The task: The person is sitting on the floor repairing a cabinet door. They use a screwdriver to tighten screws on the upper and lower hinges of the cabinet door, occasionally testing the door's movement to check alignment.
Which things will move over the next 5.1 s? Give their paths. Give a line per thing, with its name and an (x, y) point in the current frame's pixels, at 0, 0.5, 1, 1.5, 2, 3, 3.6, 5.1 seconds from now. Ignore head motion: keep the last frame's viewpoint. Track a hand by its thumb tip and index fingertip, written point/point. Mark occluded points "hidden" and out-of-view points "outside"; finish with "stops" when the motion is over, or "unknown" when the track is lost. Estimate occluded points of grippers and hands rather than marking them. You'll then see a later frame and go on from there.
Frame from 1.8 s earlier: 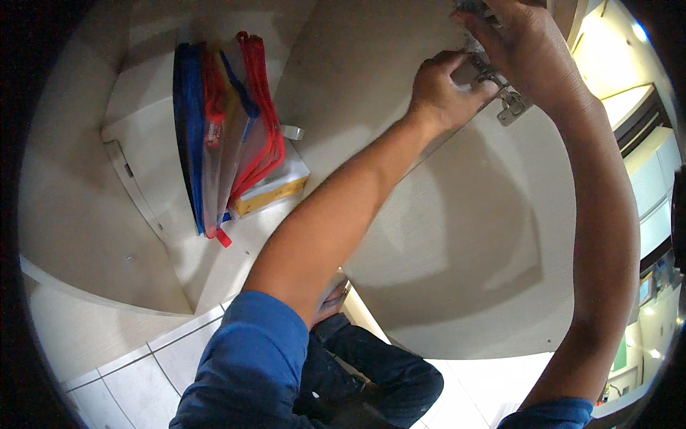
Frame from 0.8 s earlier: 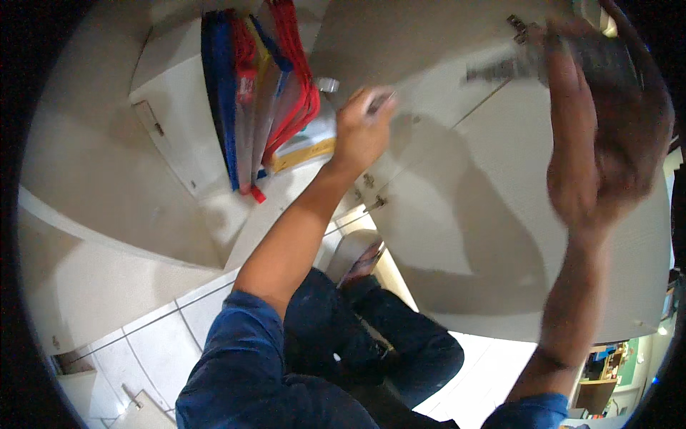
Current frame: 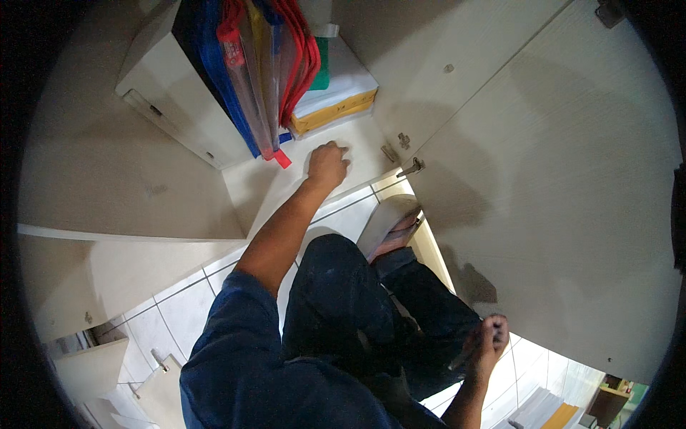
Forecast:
worn grey screwdriver: (472, 351) (503, 385) (494, 372) (495, 371) (471, 347) (406, 307) (431, 321) (429, 333)
metal hinge mounting plate: (389, 153) (388, 151) (383, 176) (386, 187) (383, 198) (396, 243) (369, 203) (387, 169)
left hand: (348, 163)/(347, 151) (375, 156)/(383, 152) (364, 181)/(379, 175) (370, 191)/(381, 184) (385, 206)/(373, 164) (392, 243)/(397, 210) (383, 210)/(378, 192) (378, 164)/(370, 154)
right hand: (489, 319)/(485, 326) (538, 369)/(530, 372) (523, 352)/(516, 356) (523, 350)/(517, 353) (486, 321)/(482, 326) (401, 269)/(409, 257) (434, 285)/(438, 281) (438, 302)/(437, 299)

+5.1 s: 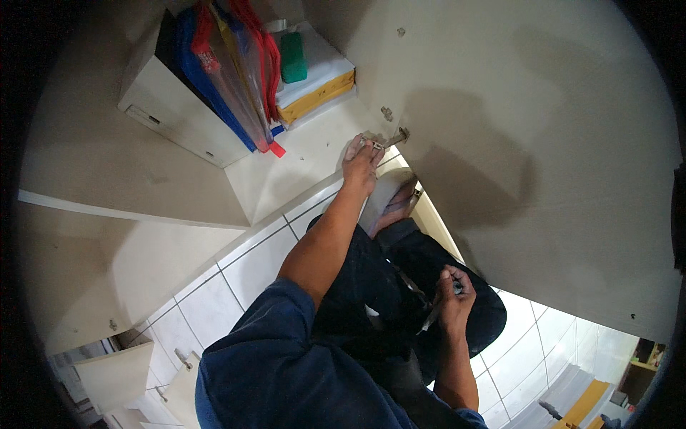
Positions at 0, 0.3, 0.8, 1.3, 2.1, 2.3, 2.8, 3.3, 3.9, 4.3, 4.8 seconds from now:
worn grey screwdriver: (437, 308) (441, 307) (441, 306) (441, 306) (456, 311) (461, 315) (457, 314) (459, 313) (454, 312) (452, 316) (429, 306)
metal hinge mounting plate: (375, 144) (374, 143) (371, 141) (371, 148) hidden outside outside hidden outside (374, 142) (380, 149)
right hand: (444, 273)/(443, 271) (448, 271)/(447, 270) (446, 268)/(446, 267) (444, 266)/(445, 267) (466, 270)/(465, 268) (473, 274)/(471, 273) (472, 272)/(471, 271) (473, 272)/(474, 272) (467, 272)/(467, 270) (464, 270)/(465, 270) (438, 267)/(436, 268)

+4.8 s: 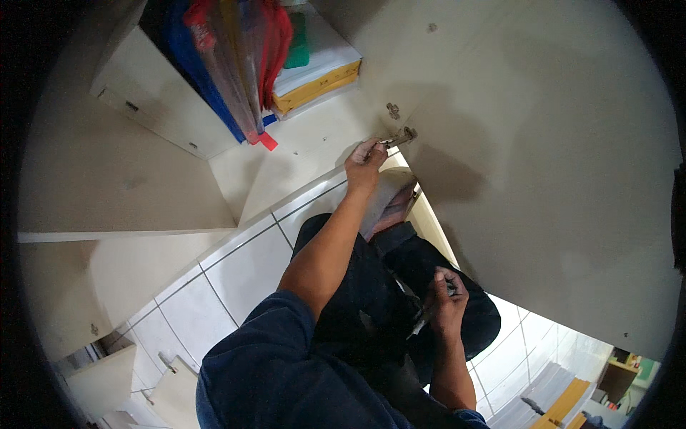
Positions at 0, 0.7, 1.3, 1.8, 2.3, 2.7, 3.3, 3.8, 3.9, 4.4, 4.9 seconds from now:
worn grey screwdriver: (429, 311) (422, 312) (421, 311) (421, 310) (417, 306) (411, 277) (413, 183) (410, 181) stops
left hand: (380, 145)/(379, 141) (373, 144)/(367, 134) (375, 145)/(367, 135) (379, 145)/(373, 135) (385, 141)/(380, 129) (389, 141)/(385, 129) stops
right hand: (439, 273)/(435, 273) (426, 277)/(422, 274) (428, 275)/(425, 272) (429, 272)/(426, 270) (429, 273)/(425, 264) (437, 262)/(432, 257) (427, 198)/(426, 195) (425, 199)/(419, 195) (424, 198)/(418, 194) (423, 196)/(414, 191) (421, 195)/(412, 191)

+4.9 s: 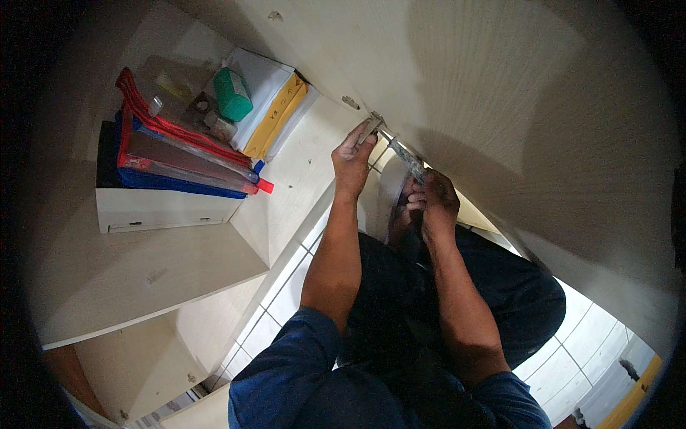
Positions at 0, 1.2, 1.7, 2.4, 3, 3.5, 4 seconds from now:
right hand: (430, 175)/(422, 174) (423, 175)/(428, 169) (422, 179)/(430, 170) (422, 183)/(432, 171) (426, 177)/(440, 173) (434, 176)/(440, 167) (435, 173)/(435, 172)

